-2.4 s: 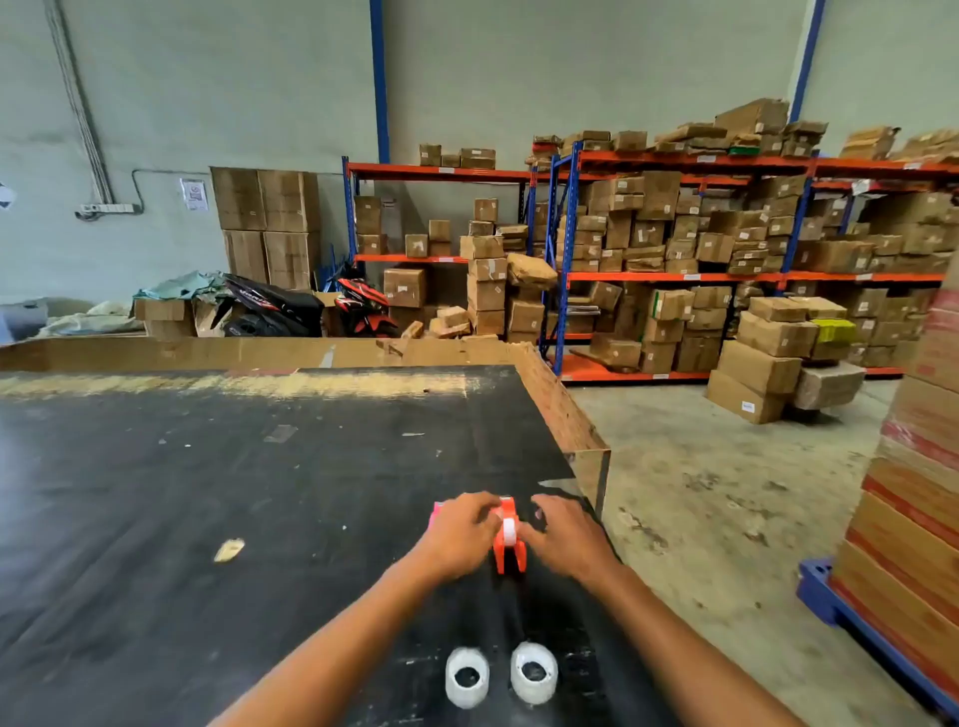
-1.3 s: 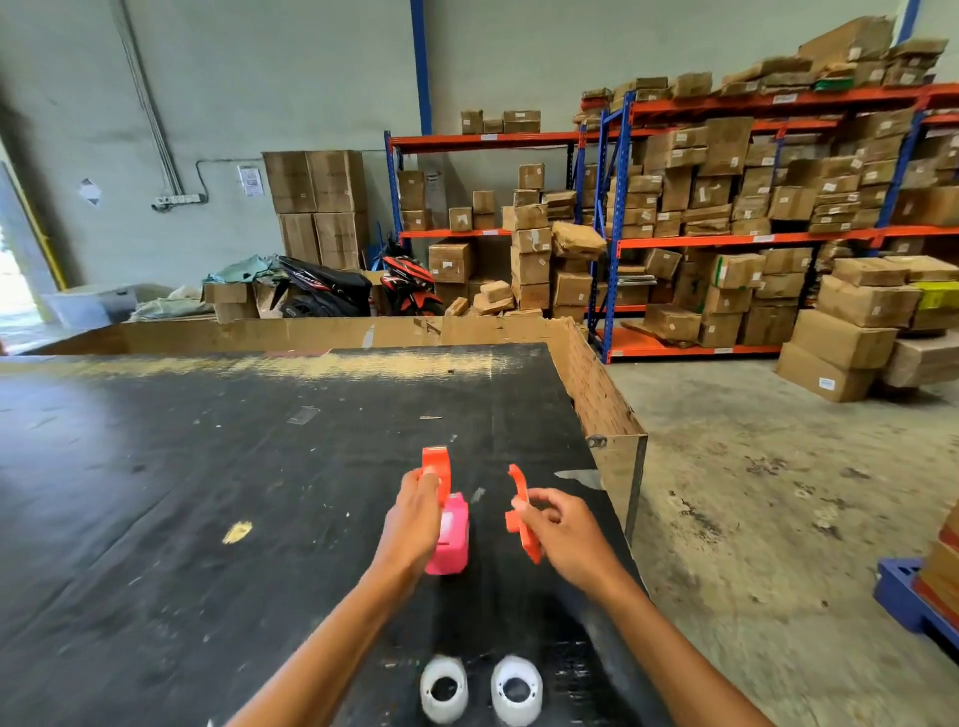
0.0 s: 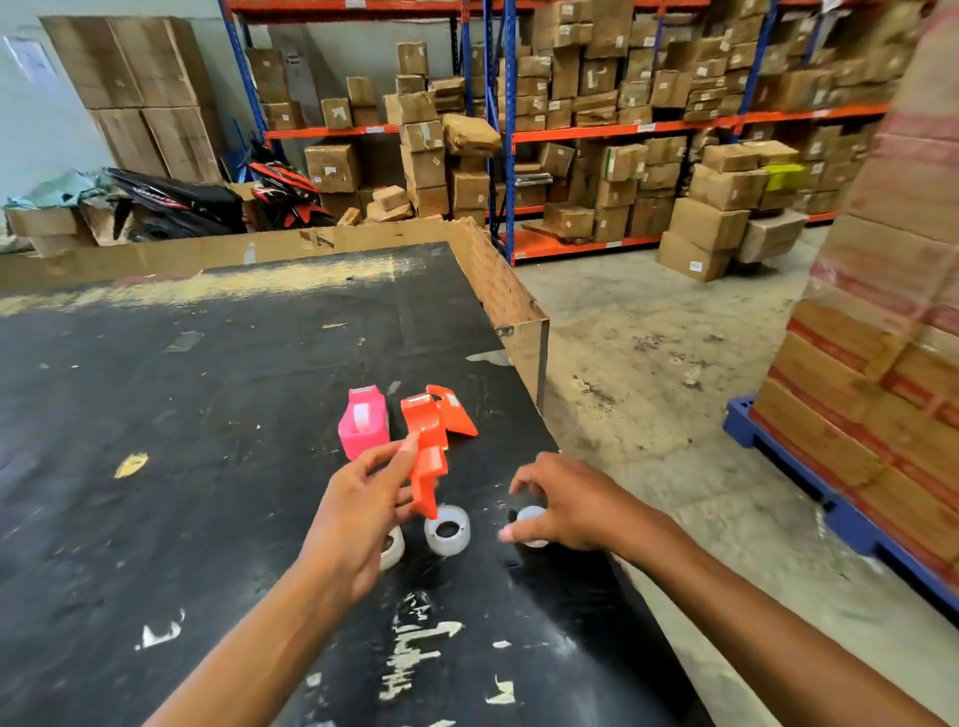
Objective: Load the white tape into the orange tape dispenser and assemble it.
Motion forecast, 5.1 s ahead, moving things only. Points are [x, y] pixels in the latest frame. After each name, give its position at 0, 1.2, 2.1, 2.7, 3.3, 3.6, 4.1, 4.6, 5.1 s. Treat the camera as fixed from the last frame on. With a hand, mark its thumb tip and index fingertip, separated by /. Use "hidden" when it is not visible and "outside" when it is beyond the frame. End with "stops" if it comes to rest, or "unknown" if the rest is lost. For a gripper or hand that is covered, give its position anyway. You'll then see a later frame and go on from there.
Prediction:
orange tape dispenser body: [426, 450] [329, 451] [405, 436] [388, 451] [293, 506] [267, 520] [340, 493] [386, 421] [418, 420]
orange dispenser side cover: [453, 411] [453, 411] [436, 422] [418, 446] [318, 513] [289, 531] [355, 505] [401, 426] [436, 422]
white tape roll: [447, 531] [333, 461] [416, 444] [399, 462] [283, 531] [250, 551] [334, 520] [388, 441] [424, 439]
left hand: [415, 439]/[431, 446] [295, 444]/[334, 461] [395, 423]/[419, 439] [370, 445]/[395, 439] [223, 521]/[276, 485] [188, 531]/[238, 500] [296, 491]/[307, 448] [362, 405]/[361, 369] [399, 412]/[402, 373]
right hand: [500, 531]/[511, 493] [308, 468]/[317, 417] [430, 422]/[417, 400] [403, 462]/[395, 421] [261, 548]/[238, 528] [234, 574]/[212, 533] [298, 504]/[308, 460] [370, 430]/[369, 417] [416, 347]/[412, 350]

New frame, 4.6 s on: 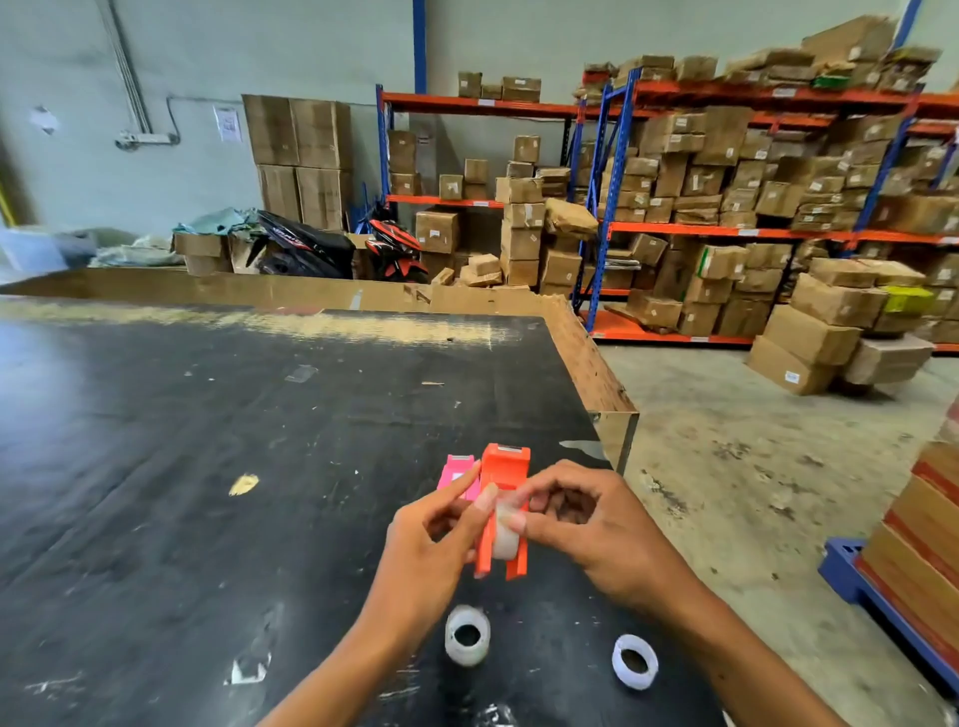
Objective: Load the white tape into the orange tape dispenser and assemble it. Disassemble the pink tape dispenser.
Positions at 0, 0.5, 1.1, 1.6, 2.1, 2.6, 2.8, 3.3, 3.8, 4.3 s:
orange tape dispenser body: [502, 507] [529, 511] [526, 499] [522, 484] [520, 486] [515, 500] [520, 481] stops
orange dispenser side cover: [521, 517] [560, 518] [551, 499] [542, 490] [537, 490] [535, 495] stops
white tape roll: [506, 531] [540, 535] [532, 508] [531, 488] [526, 490] [525, 475] [529, 490] stops
empty white tape core: [459, 483] [459, 483] [459, 483] [459, 483] [459, 483] [459, 483] [459, 477] [464, 472] [471, 466] [507, 548]
small clear plastic spindle: hidden hidden hidden hidden hidden hidden hidden hidden [469, 468] [498, 547]
left hand: [496, 491]/[500, 455] [528, 506]/[531, 463] [523, 480]/[528, 468] [513, 489]/[539, 497] [513, 501]/[540, 506] [470, 502]/[444, 461] [476, 516]/[456, 500] [455, 516]/[447, 496] [443, 485]/[441, 444] [494, 545]/[513, 563]
right hand: [501, 520]/[503, 506] [552, 442]/[547, 443] [562, 445]/[552, 465] [540, 477]/[527, 493] [536, 489]/[523, 489] [499, 465]/[498, 455] [451, 474]/[462, 468] [467, 474]/[475, 461] [463, 459]/[479, 487] [495, 554]/[515, 565]

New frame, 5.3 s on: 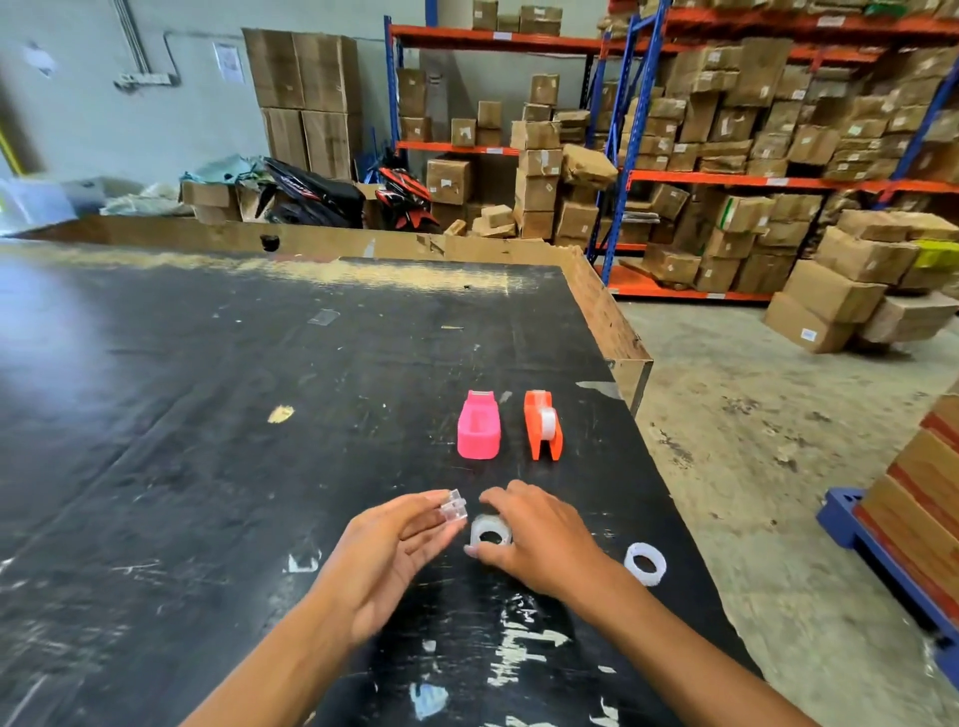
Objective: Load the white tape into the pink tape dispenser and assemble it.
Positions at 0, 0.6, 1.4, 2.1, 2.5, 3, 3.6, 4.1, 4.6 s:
white tape roll: [489, 535] [437, 478] [405, 445] [447, 406] [475, 417] [472, 418] [477, 419] stops
small clear plastic spindle: [453, 507] [432, 477] [404, 446] hidden hidden hidden hidden hidden hidden
left hand: [439, 500]/[457, 497] [418, 473]/[434, 462] [380, 458]/[414, 430] [422, 426]/[461, 396] [462, 431]/[476, 410] [466, 431]/[475, 406] [464, 434]/[475, 408] [468, 433]/[469, 413] [468, 435]/[483, 414]
right hand: [468, 545]/[482, 499] [435, 490]/[450, 433] [407, 465]/[414, 431] [454, 400]/[457, 390] [476, 408]/[480, 406] [471, 412]/[478, 418] [476, 420]/[477, 403] [473, 383]/[479, 386] [479, 396]/[482, 398]

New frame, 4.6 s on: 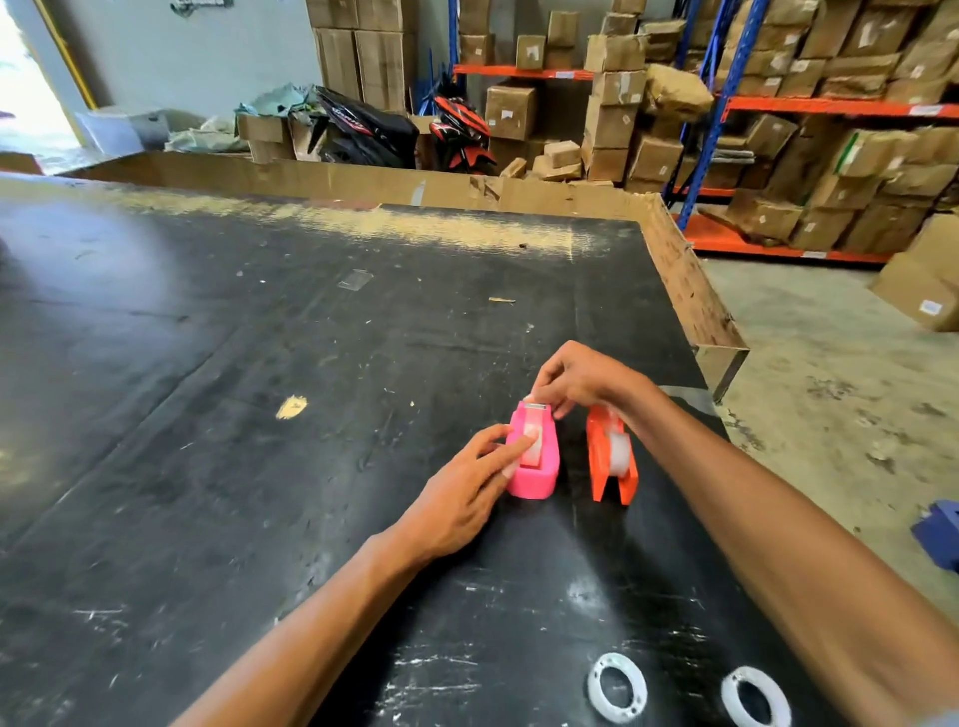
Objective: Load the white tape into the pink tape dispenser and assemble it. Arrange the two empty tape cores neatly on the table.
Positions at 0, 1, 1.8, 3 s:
pink tape dispenser: [532, 453] [531, 449] [544, 426] [544, 426]
empty white tape core: [755, 700] [755, 700] [741, 712] [455, 464]
empty white tape core: [616, 688] [616, 688] [608, 694] [411, 457]
left hand: [510, 465]/[532, 434] [515, 460]/[526, 407] outside/[644, 664] [413, 468]/[415, 418]
right hand: [528, 402]/[532, 406] [590, 389]/[590, 396] outside/[714, 645] [441, 467]/[450, 430]

